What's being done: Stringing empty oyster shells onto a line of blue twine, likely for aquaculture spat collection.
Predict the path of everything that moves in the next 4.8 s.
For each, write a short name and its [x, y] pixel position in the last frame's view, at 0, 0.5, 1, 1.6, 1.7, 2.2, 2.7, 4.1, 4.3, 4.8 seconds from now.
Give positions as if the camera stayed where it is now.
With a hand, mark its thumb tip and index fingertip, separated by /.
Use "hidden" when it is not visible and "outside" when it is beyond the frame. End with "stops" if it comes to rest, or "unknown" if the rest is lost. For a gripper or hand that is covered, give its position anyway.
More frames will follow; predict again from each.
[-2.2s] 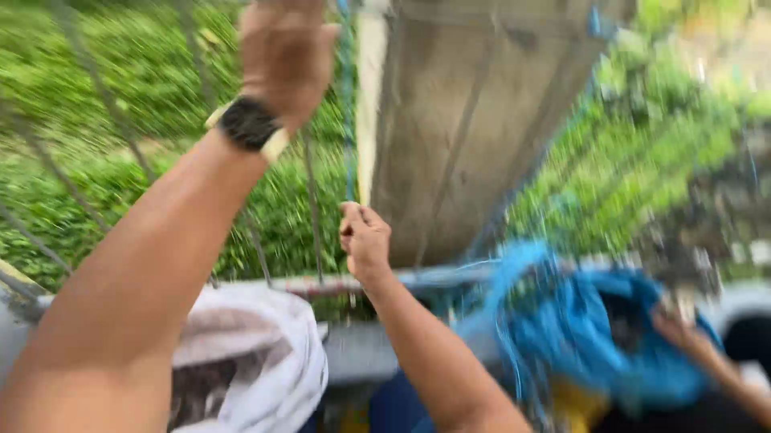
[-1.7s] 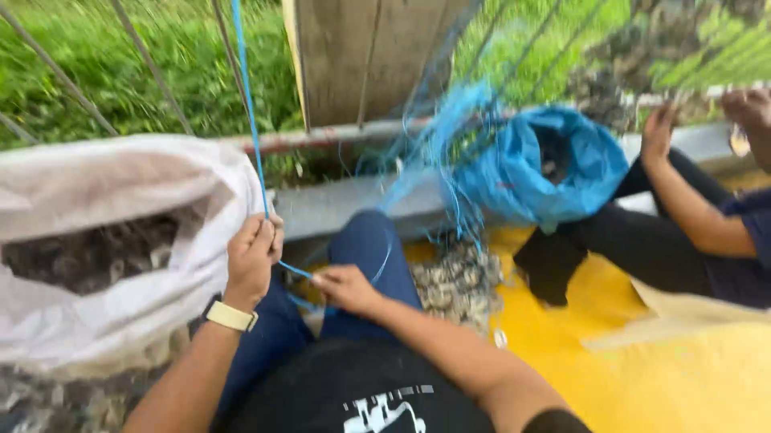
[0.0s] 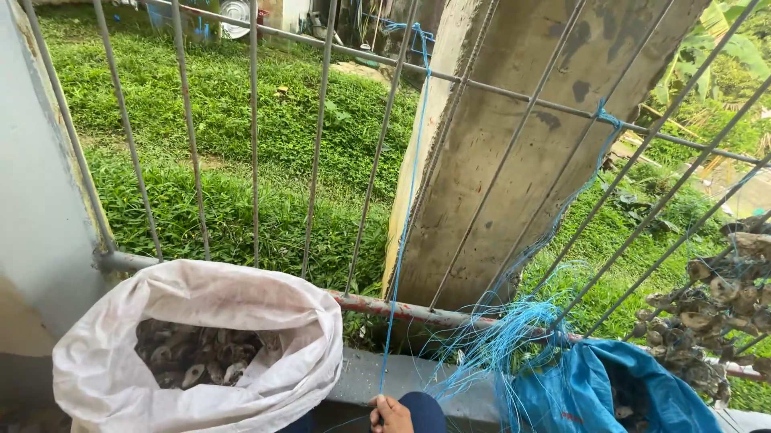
blue twine line: [405, 235] [402, 232] [399, 263] [407, 270] [406, 270] [404, 283] [405, 243] [426, 198] [427, 203] [467, 270]
right hand: [380, 396]/[370, 403] [377, 400]/[369, 404] [379, 409]/[372, 415] [366, 426]/outside [367, 427]/outside outside unknown

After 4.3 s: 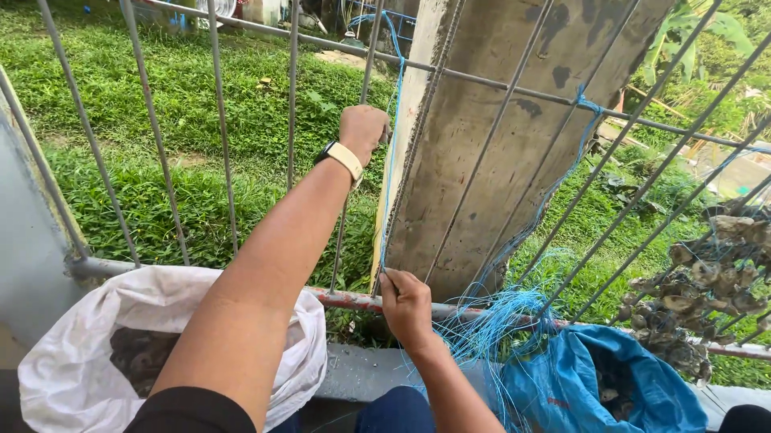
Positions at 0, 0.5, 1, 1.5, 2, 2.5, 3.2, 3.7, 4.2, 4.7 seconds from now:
blue twine line: [388, 198] [437, 264] outside outside outside [335, 404] [344, 407] [336, 411] [348, 423] [359, 421]
grey and white oyster shell: hidden hidden hidden hidden hidden hidden hidden [247, 375] [317, 420] outside
left hand: [387, 121]/[388, 124] [311, 308]/[313, 312] outside outside outside [161, 364]/[165, 364] [185, 360]/[186, 354] [237, 376]/[239, 363] [310, 416]/[324, 399] [332, 422]/[345, 411]
right hand: [383, 276]/[385, 273] outside outside outside outside [343, 410]/[340, 402] [352, 412]/[351, 404] [344, 417]/[338, 407] [354, 432]/[352, 420] [365, 430]/[363, 417]

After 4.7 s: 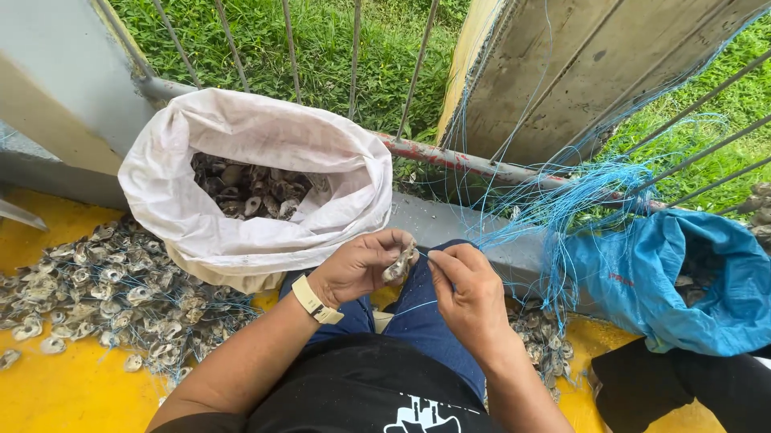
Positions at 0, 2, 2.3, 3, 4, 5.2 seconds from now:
blue twine line: [426, 256] [480, 59] outside outside [456, 98] [450, 100]
grey and white oyster shell: [400, 263] outside [471, 9] outside [480, 3] outside
left hand: [396, 252]/[410, 245] outside outside outside outside outside

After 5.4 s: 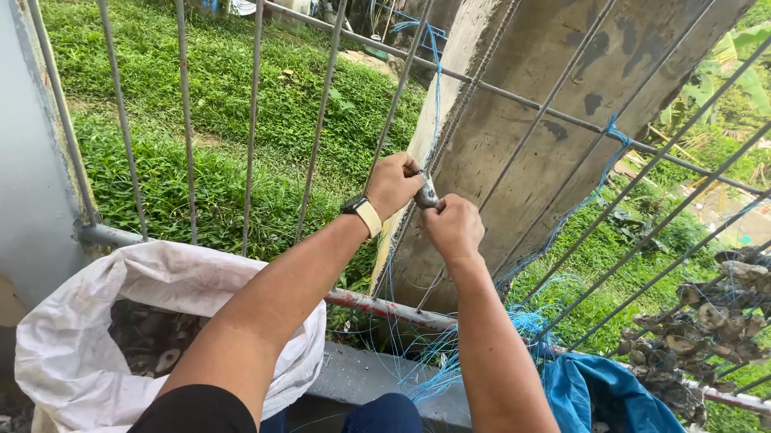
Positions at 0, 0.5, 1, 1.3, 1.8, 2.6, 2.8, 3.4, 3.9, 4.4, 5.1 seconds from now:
blue twine line: [394, 259] [421, 231] [434, 208] [450, 187] [422, 234] [400, 272] [408, 282] [412, 325] [397, 357] [406, 381] [388, 370]
grey and white oyster shell: [426, 191] [415, 199] [415, 200] [415, 199] [413, 199] [406, 201] [406, 199] [415, 185] stops
left hand: [422, 178]/[417, 173] [420, 186]/[422, 180] [420, 184]/[422, 179] [420, 184]/[423, 177] [417, 184]/[416, 178] [415, 180]/[414, 182] [413, 180]/[412, 181] [417, 274]/[423, 276] [369, 363]/[375, 374] [278, 343]/[281, 334] [183, 331]/[181, 331]
right hand: [432, 209]/[440, 212] [437, 245]/[440, 257] [418, 226]/[429, 217] [483, 180]/[475, 175] [441, 253]/[422, 255] [400, 330]/[387, 324] [410, 390]/[405, 373] outside outside outside/[379, 428] [382, 418]/[377, 408]

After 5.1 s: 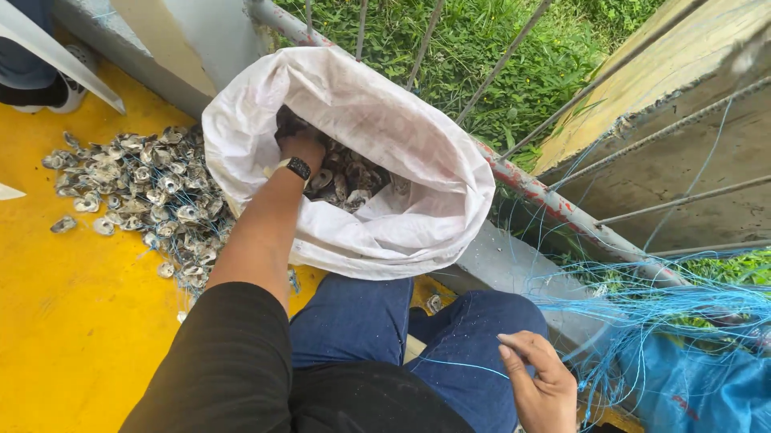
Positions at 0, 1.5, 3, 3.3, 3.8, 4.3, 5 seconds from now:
blue twine line: [530, 307] [589, 353] [538, 276] [544, 275] [549, 272] outside [684, 155]
round cream oyster shell: hidden [496, 332] [614, 222] [640, 201] [656, 186] [658, 196] [643, 194]
left hand: [313, 148]/[312, 147] [488, 330]/[498, 325] [605, 221]/[623, 218] [636, 195]/[653, 189] [650, 179]/[667, 173] [668, 183]/[669, 170] [661, 185]/[658, 177]
right hand: [503, 351]/[501, 338] [523, 361]/[528, 349] [496, 401]/[505, 392] [482, 410]/[484, 413] [479, 418]/[483, 421] [693, 258]/[684, 253] [689, 153]/[717, 135]

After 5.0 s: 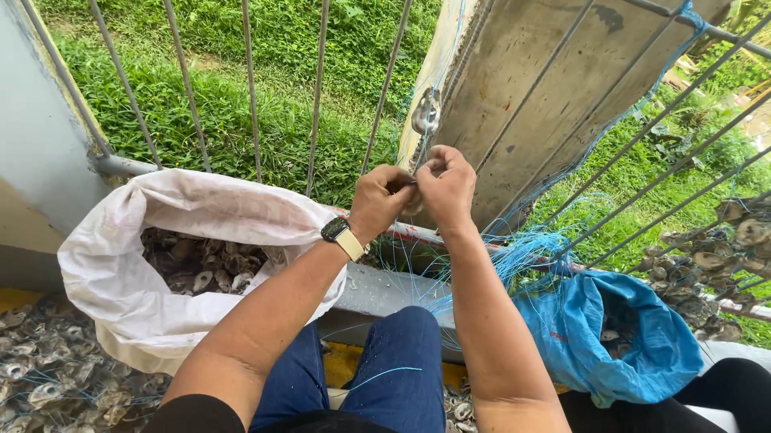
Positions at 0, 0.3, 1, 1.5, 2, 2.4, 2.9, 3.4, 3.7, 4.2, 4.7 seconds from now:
blue twine line: [419, 168] [427, 203] [402, 276] [394, 271] [411, 274] [405, 273] [404, 242] [394, 258] [403, 268] [425, 279] [416, 275]
round cream oyster shell: [410, 197] [405, 194] [418, 202] [407, 195] [408, 167] stops
oblong pale oyster shell: hidden hidden hidden hidden hidden hidden hidden hidden [304, 291] [351, 315] [386, 339]
left hand: [414, 188]/[411, 184] [405, 185]/[401, 175] [416, 195]/[421, 188] [407, 179]/[405, 179] [351, 248]/[346, 227] [187, 254]/[183, 254] [192, 264]/[193, 261] [199, 259]/[201, 253] [301, 282]/[309, 268] [355, 312]/[367, 296] [385, 330]/[385, 319]
right hand: [424, 166]/[432, 153] [429, 234]/[431, 220] [386, 371]/[386, 372] [381, 388]/[383, 386] [409, 355]/[402, 343] [398, 368]/[402, 360] [364, 369]/[357, 358] [372, 350]/[368, 342] [374, 338]/[372, 331] [403, 347]/[402, 342] [397, 337]/[394, 320]

